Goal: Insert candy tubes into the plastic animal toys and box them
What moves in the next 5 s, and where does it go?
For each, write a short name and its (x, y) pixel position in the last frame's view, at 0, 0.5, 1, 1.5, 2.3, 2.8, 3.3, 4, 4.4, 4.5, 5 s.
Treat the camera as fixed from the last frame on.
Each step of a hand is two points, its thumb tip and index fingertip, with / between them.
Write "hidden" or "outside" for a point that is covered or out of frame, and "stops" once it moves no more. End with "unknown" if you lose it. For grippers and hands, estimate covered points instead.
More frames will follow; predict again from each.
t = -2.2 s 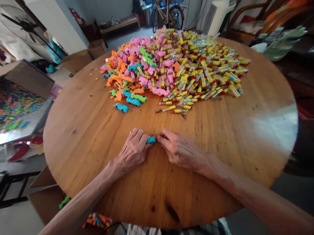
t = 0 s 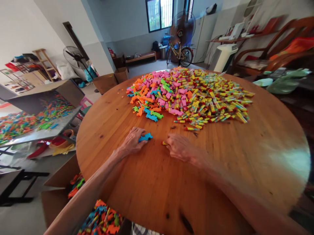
blue plastic animal toy: (145, 138) (155, 144) (157, 143) (158, 142) (155, 142) (87, 179) hidden hidden hidden hidden hidden
blue plastic animal toy: (152, 117) (152, 117) (152, 117) (152, 117) (152, 117) (152, 117) (153, 117) (157, 141) (158, 144) stops
yellow candy tube: (165, 144) (166, 143) (165, 143) hidden hidden (101, 164) hidden hidden hidden hidden hidden
yellow candy tube: (191, 129) (191, 129) (191, 129) (191, 129) (191, 129) (191, 127) (193, 125) (182, 133) (171, 142) (169, 143) hidden
left hand: (147, 140)/(147, 136) (157, 146)/(157, 141) (158, 145)/(159, 145) (159, 144)/(158, 146) (156, 143)/(155, 144) (93, 177)/(92, 174) (148, 124)/(152, 117) (158, 143)/(159, 142) (160, 146)/(161, 146) stops
right hand: (169, 146)/(168, 149) (171, 146)/(166, 143) (171, 148)/(165, 145) (171, 148)/(167, 147) (168, 151)/(164, 148) (197, 137)/(189, 134) (194, 133)/(191, 129) (190, 138)/(184, 135) (179, 147)/(174, 146) (176, 147)/(171, 146) (173, 149)/(169, 148)

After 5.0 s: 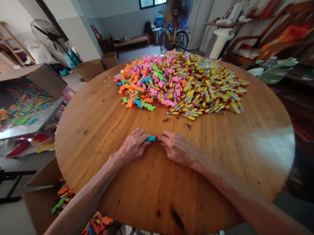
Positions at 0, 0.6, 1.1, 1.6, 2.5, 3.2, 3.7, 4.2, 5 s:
blue plastic animal toy: (151, 139) (150, 138) (143, 141) (63, 196) hidden hidden hidden hidden hidden
green plastic animal toy: (148, 106) (148, 106) (148, 106) (148, 106) (151, 131) (150, 132) (153, 132) (152, 133) (103, 157)
blue plastic animal toy: (138, 102) (138, 102) (138, 102) (138, 102) (138, 102) (138, 102) (138, 102) (138, 102) (137, 124)
yellow candy tube: (173, 114) (173, 114) (173, 114) (170, 113) (166, 131) (158, 131) hidden hidden hidden
left hand: (151, 141)/(152, 141) (151, 141)/(149, 141) (140, 144)/(140, 145) (95, 152)/(94, 140) (153, 133)/(153, 134) stops
right hand: (164, 144)/(160, 143) (167, 149)/(162, 147) (164, 134)/(164, 134) (178, 120)/(173, 118) (172, 133)/(168, 133) (164, 135)/(159, 133) (164, 136)/(161, 138) (163, 138)/(160, 140) (144, 128)/(141, 124)

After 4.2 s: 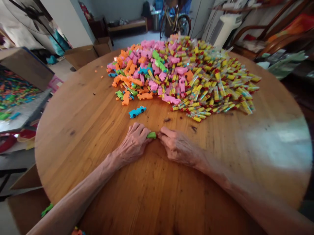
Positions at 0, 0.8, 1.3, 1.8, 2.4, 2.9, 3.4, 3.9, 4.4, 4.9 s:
green plastic animal toy: (151, 135) (93, 165) (41, 191) stops
blue plastic animal toy: (137, 112) (134, 127) (142, 135) (146, 139) (155, 147) (158, 142) (158, 140) stops
yellow candy tube: hidden hidden hidden hidden (170, 143) (165, 136) (160, 136) hidden hidden hidden
right hand: (164, 143)/(161, 145) (142, 131)/(139, 126) (192, 122)/(189, 122) (186, 137)/(179, 135) (182, 150)/(179, 154) (175, 145)/(170, 143) (170, 145)/(165, 142) (173, 144)/(166, 144) (171, 146)/(161, 145) (168, 150)/(162, 147)

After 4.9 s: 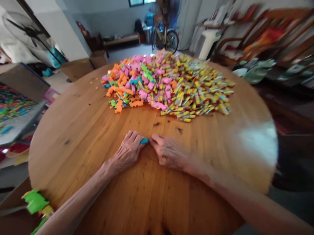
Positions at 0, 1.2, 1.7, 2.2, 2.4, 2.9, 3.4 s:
blue plastic animal toy: (144, 141) hidden (55, 194) stops
orange plastic animal toy: (119, 106) (112, 109) (127, 139) (134, 147) (140, 146) stops
yellow candy tube: hidden hidden (158, 140) (149, 143) (148, 144) hidden hidden
left hand: (143, 142)/(143, 143) (117, 114)/(114, 108) (126, 136)/(123, 130) (134, 146)/(136, 145) (139, 148)/(140, 146) stops

